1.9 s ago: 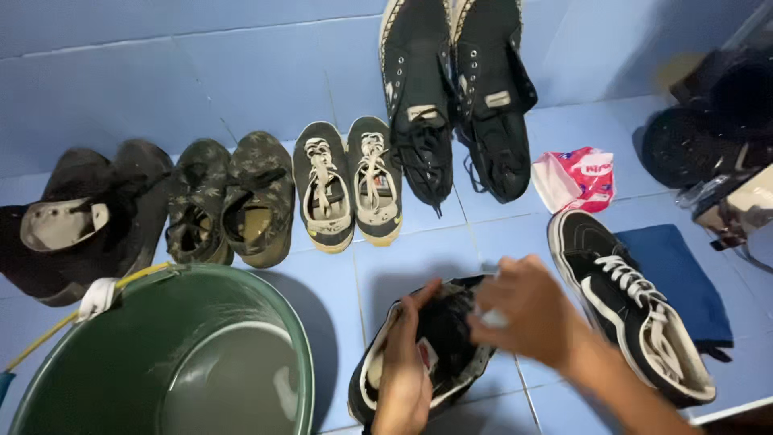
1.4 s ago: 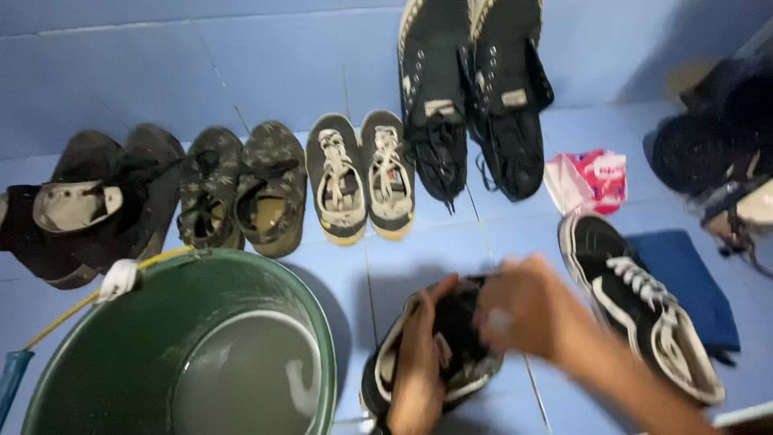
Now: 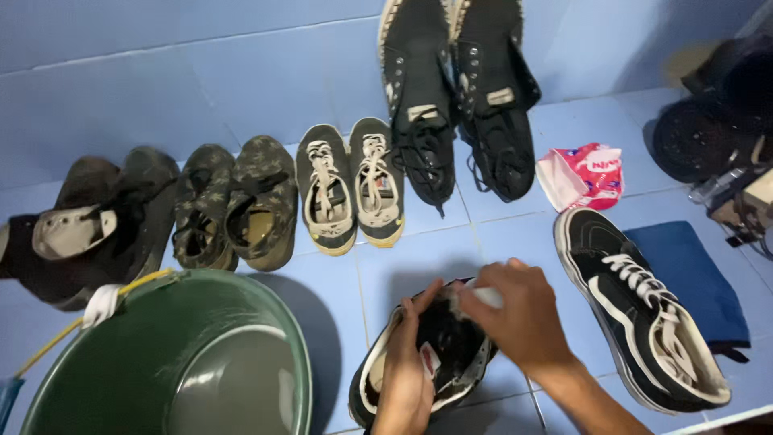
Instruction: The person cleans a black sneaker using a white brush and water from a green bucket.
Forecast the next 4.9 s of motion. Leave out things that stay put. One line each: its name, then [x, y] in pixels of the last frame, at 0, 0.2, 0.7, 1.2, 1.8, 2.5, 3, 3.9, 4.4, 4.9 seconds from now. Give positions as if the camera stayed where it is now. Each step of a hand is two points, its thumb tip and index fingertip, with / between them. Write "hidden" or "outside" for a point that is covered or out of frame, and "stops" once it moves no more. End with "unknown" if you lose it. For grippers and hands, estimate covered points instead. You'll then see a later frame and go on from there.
black sneaker without laces: [435, 350] [434, 354] [446, 343] [445, 339] [443, 341] [445, 342] [445, 343] [460, 359] [478, 375] [464, 370]
white scrub brush: [481, 298] [479, 303] [478, 324] [480, 340] [489, 320] [483, 278] [491, 292] [531, 309] [548, 374] outside
left hand: [401, 308]/[435, 287] [403, 307]/[436, 290] [409, 298]/[443, 278] [407, 299]/[438, 280] [405, 299]/[439, 279] [403, 300]/[440, 280] [452, 318]/[427, 280] [457, 339]/[460, 300] [509, 366]/[530, 335] [462, 349]/[449, 369]
right hand: [448, 313]/[474, 319] [440, 326]/[446, 328] [461, 313]/[490, 322] [463, 339]/[472, 333] [466, 330]/[486, 329] [461, 283]/[483, 286] [468, 303]/[486, 304] [552, 311]/[539, 298] [572, 391]/[572, 381] outside

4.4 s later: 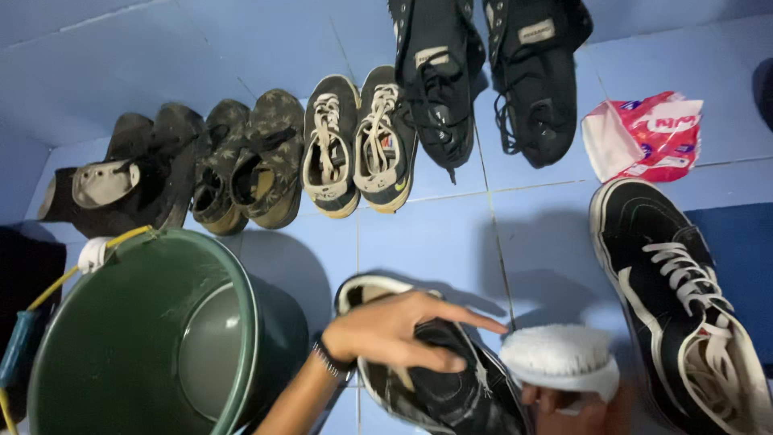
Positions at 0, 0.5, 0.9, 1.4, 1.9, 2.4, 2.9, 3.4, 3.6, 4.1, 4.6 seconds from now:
black sneaker without laces: [429, 369] [417, 360] [414, 368] [406, 374] [398, 381] [402, 369] [394, 369] [396, 355] [389, 347] [389, 351] [397, 353]
white scrub brush: [559, 360] [550, 421] outside [517, 419] [505, 415] [431, 374] [435, 352] [474, 374] [445, 354] [448, 368] [458, 400]
left hand: [462, 366]/[502, 332] [414, 340]/[405, 355] [456, 355]/[448, 348] [393, 346]/[393, 336] [421, 352]/[430, 363] [418, 327]/[440, 335] [411, 318]/[420, 342] [413, 318]/[414, 342] [406, 311]/[402, 336] [407, 316]/[406, 348] [440, 341]/[422, 354]
right hand: [584, 383]/[585, 372] outside outside outside outside outside/[438, 424] [399, 396]/[431, 388] [452, 421]/[463, 388] [422, 407]/[441, 379] [428, 414]/[455, 397] outside/[452, 426]

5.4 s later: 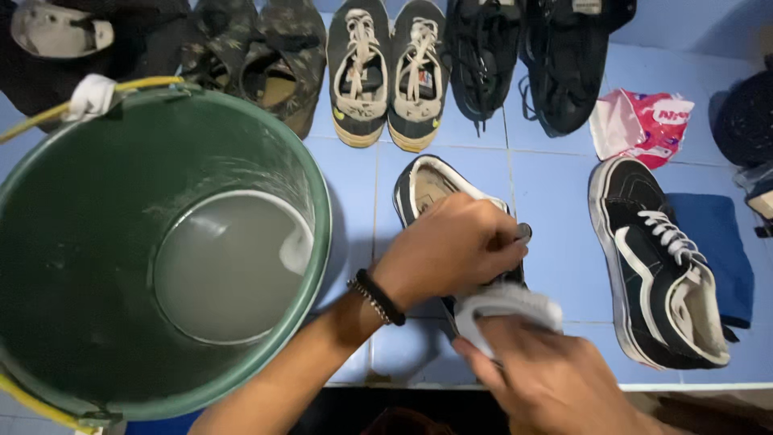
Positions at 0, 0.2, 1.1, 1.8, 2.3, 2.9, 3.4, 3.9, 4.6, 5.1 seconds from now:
black sneaker without laces: [465, 266] [463, 266] [490, 255] [485, 264] [459, 282] [461, 305] [448, 305] [441, 295] [446, 305] [447, 301]
white scrub brush: [505, 314] [503, 311] [622, 304] [621, 280] [613, 278] [574, 262] [473, 256] [484, 246] [527, 251] [510, 287]
left hand: [521, 247]/[487, 261] [512, 244]/[475, 253] [495, 272]/[464, 236] [522, 350]/[494, 287] [467, 313]/[451, 247] [454, 338]/[434, 288] [455, 350]/[460, 342] [449, 335]/[448, 336] [418, 350]/[424, 325] [375, 323]/[407, 293]
right hand: [493, 357]/[468, 342] [457, 349]/[482, 332] [620, 322]/[630, 325] [622, 306]/[649, 287] [619, 301]/[632, 275] [579, 262]/[582, 224] [469, 264]/[461, 244] [469, 259]/[459, 245] [528, 282]/[522, 259] [477, 353]/[471, 315]

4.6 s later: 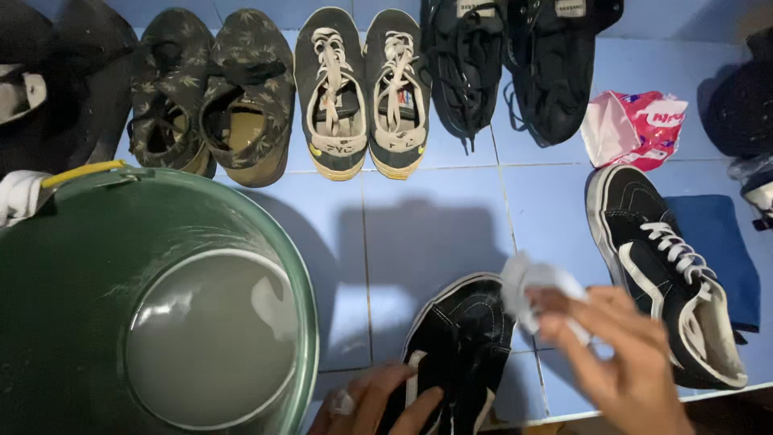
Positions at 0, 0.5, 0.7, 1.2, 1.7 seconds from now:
black sneaker without laces: [457, 356] [458, 353] [459, 350] [433, 343] [433, 336]
white scrub brush: [540, 296] [521, 326] [537, 323] [514, 333] [505, 332]
left hand: [432, 411]/[435, 383] [383, 393]/[414, 355] [396, 387]/[413, 343] [421, 417]/[414, 409] [477, 423]/[455, 365]
right hand: [544, 331]/[536, 305] [494, 404]/[483, 362] [507, 411]/[500, 366] [496, 405]/[488, 367] [482, 404]/[476, 368]

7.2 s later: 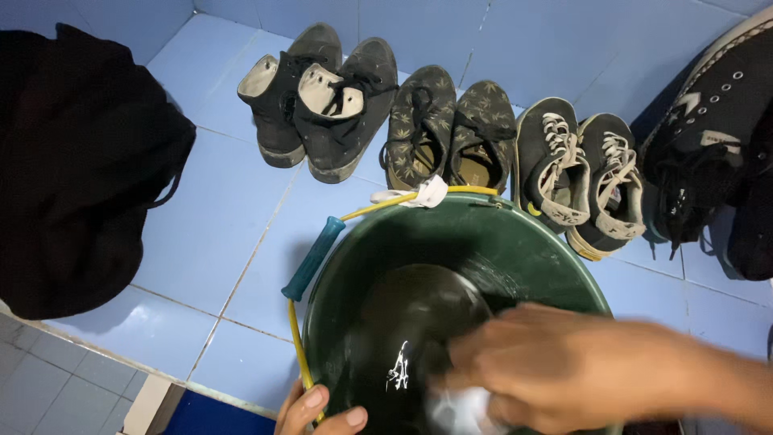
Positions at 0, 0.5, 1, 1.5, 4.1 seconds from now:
white scrub brush: [463, 407] [455, 388] [470, 409] [456, 384] [678, 355]
right hand: [504, 388]/[440, 379] [502, 418]/[443, 386] [490, 400]/[439, 370] [496, 403]/[449, 386] [671, 370]/[654, 338]

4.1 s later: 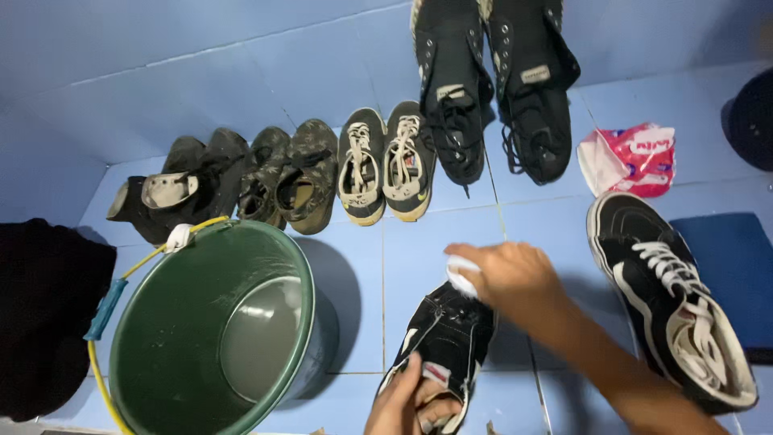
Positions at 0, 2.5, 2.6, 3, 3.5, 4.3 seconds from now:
black sneaker without laces: [437, 356] hidden hidden [432, 373] [425, 379] [452, 354]
white scrub brush: [463, 275] [500, 269] [475, 326] [492, 303] [477, 319] [399, 307]
right hand: [455, 290]/[446, 269] [494, 270]/[494, 255] [496, 291]/[494, 274] [500, 305]/[501, 285] [487, 325]/[479, 311] [385, 310]/[428, 331]

